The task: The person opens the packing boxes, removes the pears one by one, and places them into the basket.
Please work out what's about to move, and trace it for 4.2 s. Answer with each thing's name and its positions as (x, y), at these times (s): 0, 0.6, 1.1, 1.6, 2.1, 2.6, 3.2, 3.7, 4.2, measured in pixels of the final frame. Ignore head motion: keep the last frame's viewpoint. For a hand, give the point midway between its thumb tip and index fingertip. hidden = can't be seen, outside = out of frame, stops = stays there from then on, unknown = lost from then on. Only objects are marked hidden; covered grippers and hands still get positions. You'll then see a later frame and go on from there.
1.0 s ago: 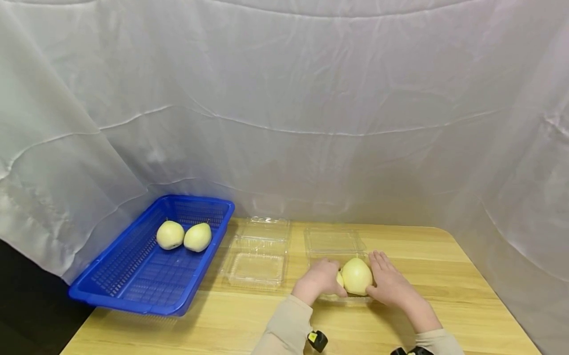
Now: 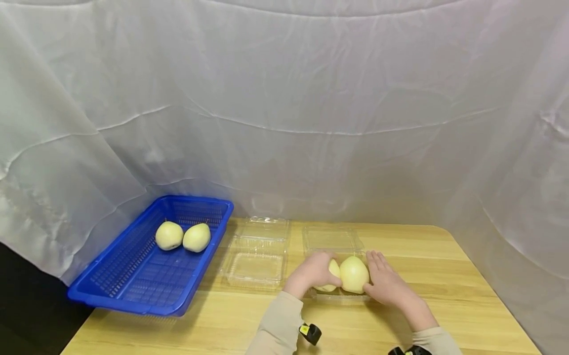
pale yellow pear: (327, 276) (328, 268) (330, 263) (326, 260) (322, 255) (322, 253) (314, 248) (306, 245) (297, 242)
left hand: (341, 270) (342, 262) (344, 258) (340, 253) (335, 247) (334, 246) (324, 242) (317, 239) (308, 235)

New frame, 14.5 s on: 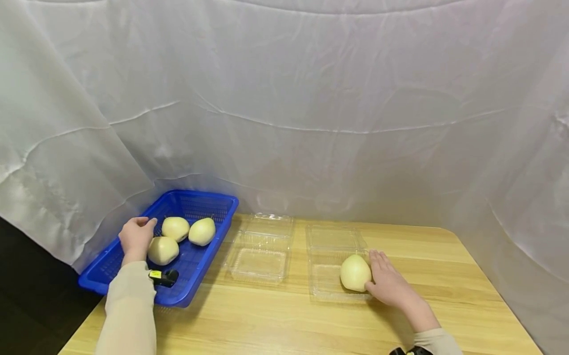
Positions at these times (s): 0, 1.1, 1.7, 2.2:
left hand: (152, 219) (143, 205) (157, 194) unknown

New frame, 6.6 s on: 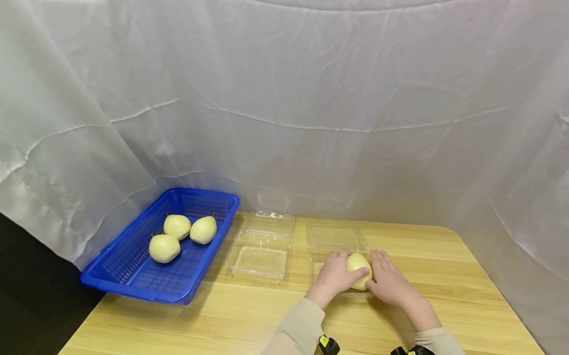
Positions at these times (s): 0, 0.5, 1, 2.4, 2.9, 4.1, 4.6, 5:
pale yellow pear: (357, 271) (355, 272) (349, 272) (344, 264) (341, 257) (319, 245) (307, 241) (299, 238)
left hand: (361, 260) (359, 262) (353, 262) (350, 259) (347, 254) (325, 242) (312, 237) (304, 233)

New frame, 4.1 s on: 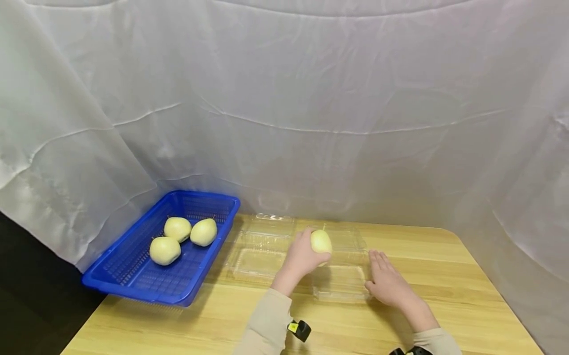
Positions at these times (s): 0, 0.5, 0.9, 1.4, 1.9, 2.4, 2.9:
pale yellow pear: (319, 247) (307, 242) (299, 239) (286, 232) (276, 225) (269, 220) hidden
left hand: (325, 243) (312, 238) (304, 234) (291, 229) (281, 221) (273, 217) unknown

